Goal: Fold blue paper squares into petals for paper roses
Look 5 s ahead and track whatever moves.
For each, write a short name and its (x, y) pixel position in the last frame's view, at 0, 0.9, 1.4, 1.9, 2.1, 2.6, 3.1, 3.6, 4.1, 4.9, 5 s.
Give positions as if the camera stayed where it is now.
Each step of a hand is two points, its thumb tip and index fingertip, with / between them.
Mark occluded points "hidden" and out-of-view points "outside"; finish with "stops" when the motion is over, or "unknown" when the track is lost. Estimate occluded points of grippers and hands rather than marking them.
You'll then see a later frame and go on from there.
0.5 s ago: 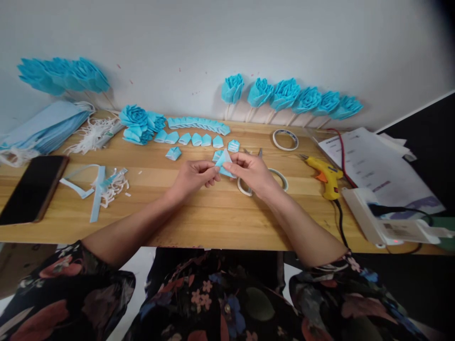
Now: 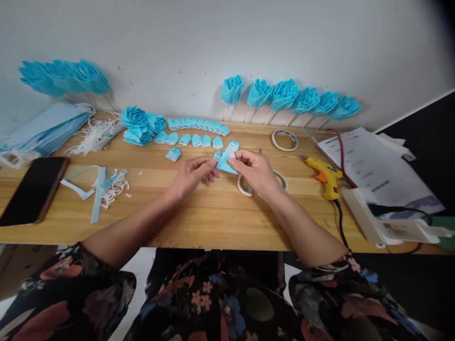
blue paper petal: (227, 162) (222, 167) (217, 163) (218, 162) (219, 162) (221, 163) (219, 164) (222, 176) (222, 175) (221, 170) (221, 170)
left hand: (220, 163)/(218, 174) (226, 171)/(219, 176) (218, 164)/(213, 170) (221, 168)/(214, 174) (222, 168)/(214, 175) (224, 170)/(217, 176) (222, 170)/(215, 177) (225, 177)/(218, 183) (224, 172)/(219, 178) stops
right hand: (226, 160)/(230, 166) (221, 164)/(224, 170) (224, 171)/(217, 168) (221, 169)/(223, 169) (221, 169)/(222, 157) (222, 170)/(216, 159) (222, 170)/(217, 163) (223, 168)/(222, 170) (227, 168)/(217, 170) (225, 161)/(225, 172) (224, 164)/(224, 171)

